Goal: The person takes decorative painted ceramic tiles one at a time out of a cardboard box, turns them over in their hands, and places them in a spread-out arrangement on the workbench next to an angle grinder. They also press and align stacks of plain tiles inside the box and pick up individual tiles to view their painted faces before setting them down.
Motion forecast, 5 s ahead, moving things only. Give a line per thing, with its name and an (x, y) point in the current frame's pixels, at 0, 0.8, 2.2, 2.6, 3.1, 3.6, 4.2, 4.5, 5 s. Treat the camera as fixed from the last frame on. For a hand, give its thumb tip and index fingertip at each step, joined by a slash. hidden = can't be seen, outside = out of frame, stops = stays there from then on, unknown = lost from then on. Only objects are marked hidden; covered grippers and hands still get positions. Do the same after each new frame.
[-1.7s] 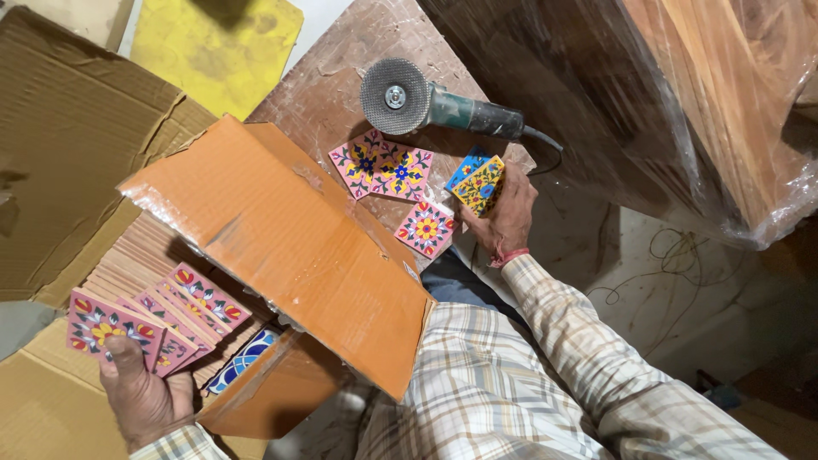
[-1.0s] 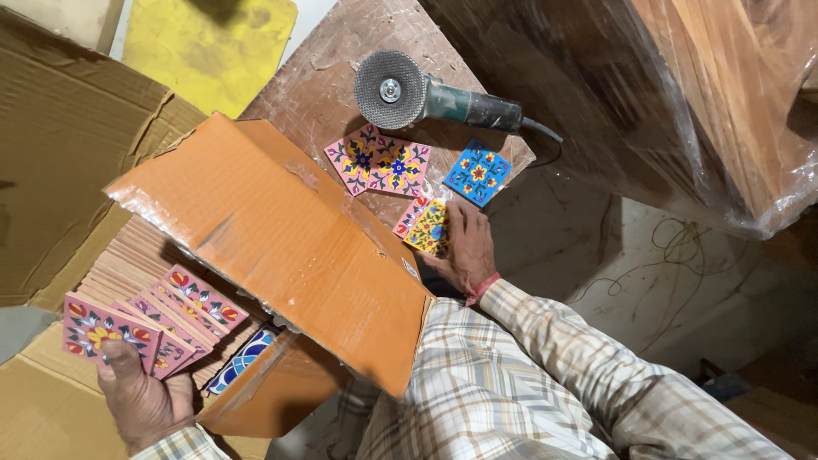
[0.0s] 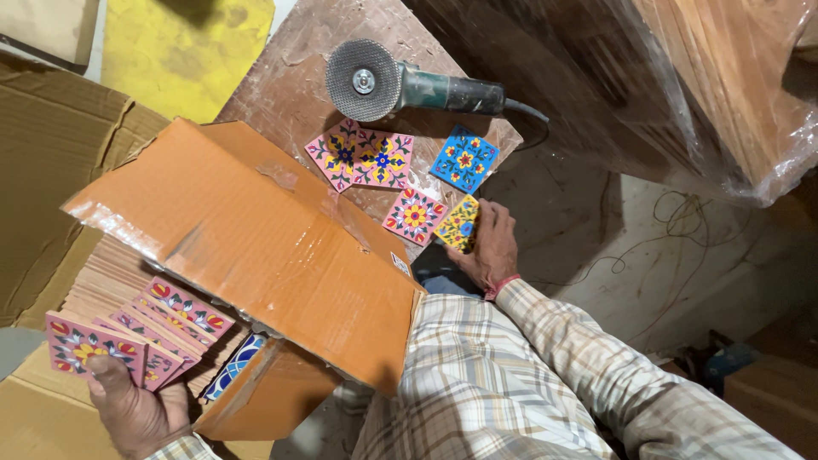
yellow tile with small floral pattern: (459, 224) (413, 219) (424, 217) (429, 219) (428, 217) (426, 217) (426, 217) (426, 217) hidden
blue floral tile: (464, 160) (464, 160) (464, 160) (464, 160) (464, 160) (464, 160) (455, 162) (460, 173) (422, 217)
right hand: (450, 248)/(483, 197) (408, 245)/(431, 190) (422, 248)/(449, 192) (428, 250)/(453, 200) (426, 234)/(465, 196) (432, 223)/(468, 200) (449, 191)/(474, 124) (451, 201)/(480, 144) (416, 245)/(442, 185)

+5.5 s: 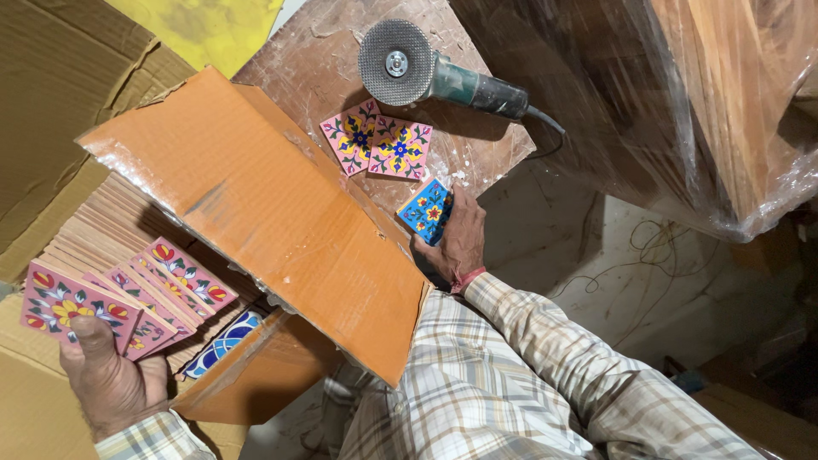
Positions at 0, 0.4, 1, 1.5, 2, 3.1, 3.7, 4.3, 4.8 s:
stack of pink floral tiles: (105, 308) (104, 309) (105, 304) (134, 284) (120, 300) (117, 321) (117, 342) (79, 387) (98, 349)
pink floral tile: hidden hidden hidden (226, 239) (226, 239) (226, 239) (273, 195) (274, 198) (218, 256)
left hand: (80, 331)/(85, 282) (75, 328)/(83, 280) (76, 324)/(85, 280) (109, 303)/(104, 271) (99, 316)/(92, 277) (62, 342)/(84, 279) (41, 368)/(62, 293) (29, 415)/(48, 355) (88, 359)/(115, 321)
right hand: (414, 235)/(456, 178) (412, 234)/(468, 171) (454, 232)/(487, 200) (478, 189)/(496, 164) (222, 359)/(186, 288) (261, 296)/(236, 248) (253, 248)/(296, 203) (248, 194)/(263, 178) (186, 262)/(183, 236)

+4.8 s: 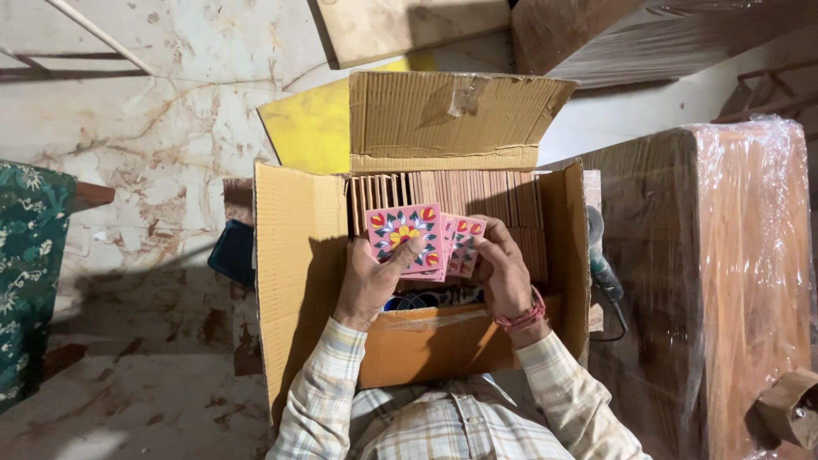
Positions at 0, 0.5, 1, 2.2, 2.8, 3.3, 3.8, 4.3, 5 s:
stack of pink floral tiles: (409, 241) (450, 245) (448, 257) (454, 256) (484, 232) (520, 208) (401, 186) (405, 196) (401, 196)
left hand: (420, 242)/(421, 235) (452, 273)/(445, 222) (443, 283)/(440, 230) (428, 278)/(435, 212) (389, 228)/(354, 204) (421, 235)/(403, 203) (430, 234)/(398, 205) (458, 263)/(440, 247) (386, 254)/(372, 214)
right hand: (477, 235)/(470, 223) (457, 273)/(475, 227) (458, 286)/(470, 244) (464, 290)/(463, 230) (487, 255)/(502, 221) (527, 219)/(534, 197) (407, 194)/(418, 158) (408, 206)/(416, 177) (400, 203)/(416, 159)

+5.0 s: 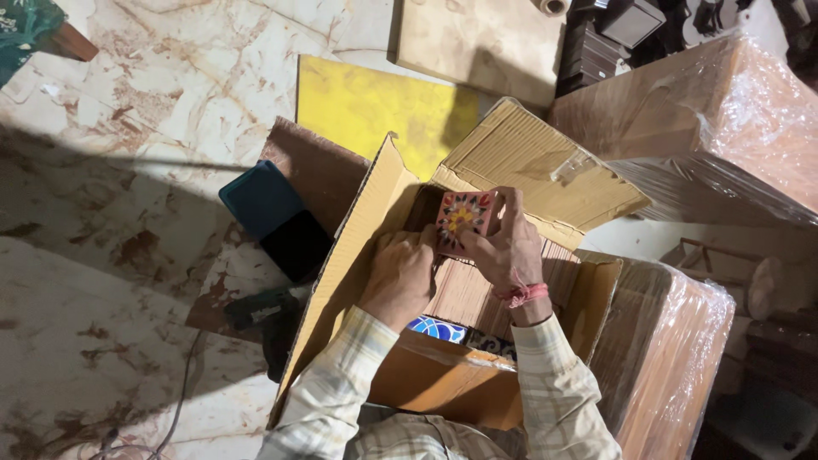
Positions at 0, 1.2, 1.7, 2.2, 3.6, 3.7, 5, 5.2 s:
stack of pink floral tiles: (465, 224) (455, 219) (431, 209) hidden hidden hidden hidden hidden
left hand: (421, 270)/(428, 226) (439, 258)/(430, 246) (439, 269)/(429, 215) (472, 251)/(458, 189) (476, 271)/(486, 215) (466, 267)/(481, 216) (470, 261)/(502, 198) (468, 258)/(500, 196)
right hand: (463, 230)/(496, 197) (451, 228)/(479, 201) (453, 215)/(468, 195) (554, 290)/(568, 275) (499, 321)/(516, 298) (486, 340)/(507, 313) (547, 294)/(587, 286) (532, 286)/(573, 277)

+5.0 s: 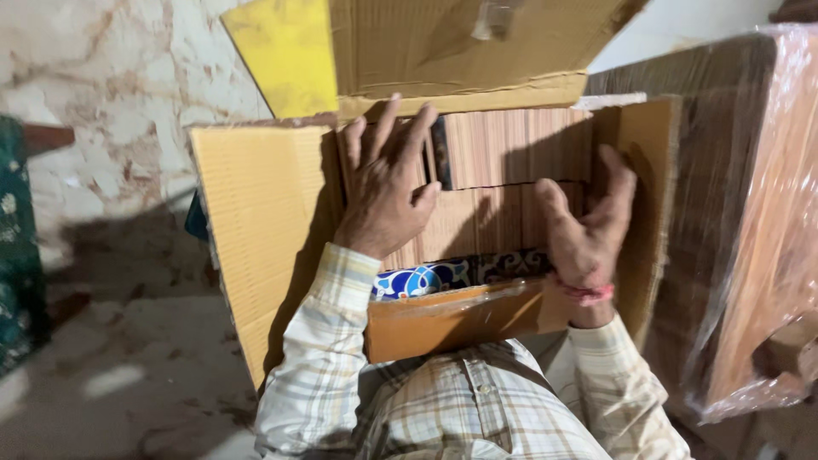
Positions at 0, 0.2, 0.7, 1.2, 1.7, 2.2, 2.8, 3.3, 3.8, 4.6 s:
left hand: (439, 185)/(426, 101) (438, 181)/(423, 99) (470, 187)/(424, 91) (460, 183)/(443, 136) (450, 180)/(449, 131) (462, 176)/(451, 126) (482, 178)/(449, 118) (488, 178)/(459, 110) (483, 181)/(467, 105) (511, 175)/(454, 86)
right hand: (541, 187)/(596, 149) (524, 180)/(577, 144) (479, 170)/(543, 123) (483, 170)/(533, 129) (498, 170)/(530, 139) (497, 169)/(529, 139) (503, 167)/(528, 140) (502, 167)/(528, 140) (502, 168)/(528, 141) (574, 162)/(588, 129)

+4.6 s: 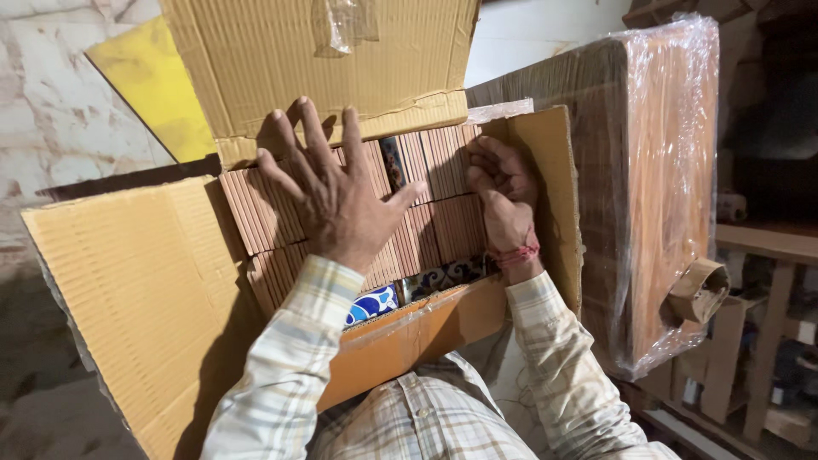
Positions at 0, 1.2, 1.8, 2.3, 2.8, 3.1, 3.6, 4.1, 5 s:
yellow tile with large blue flower: hidden hidden (468, 154) (466, 147) (467, 147) (467, 148) (473, 146) (476, 151) (586, 230)
left hand: (419, 194)/(345, 115) (422, 188)/(406, 119) (452, 225)/(459, 169) (460, 227)/(470, 164) (443, 216)/(454, 202) (435, 222)/(439, 216) (436, 222)/(436, 218) (441, 209)/(449, 182) (454, 222)/(450, 177)
right hand: (475, 173)/(482, 141) (472, 168)/(475, 161) (483, 162)/(489, 154) (483, 163)/(485, 151) (467, 159)/(480, 129) (483, 172)/(465, 115) (495, 169)/(470, 122) (496, 117)/(492, 101) (622, 230)/(615, 223)

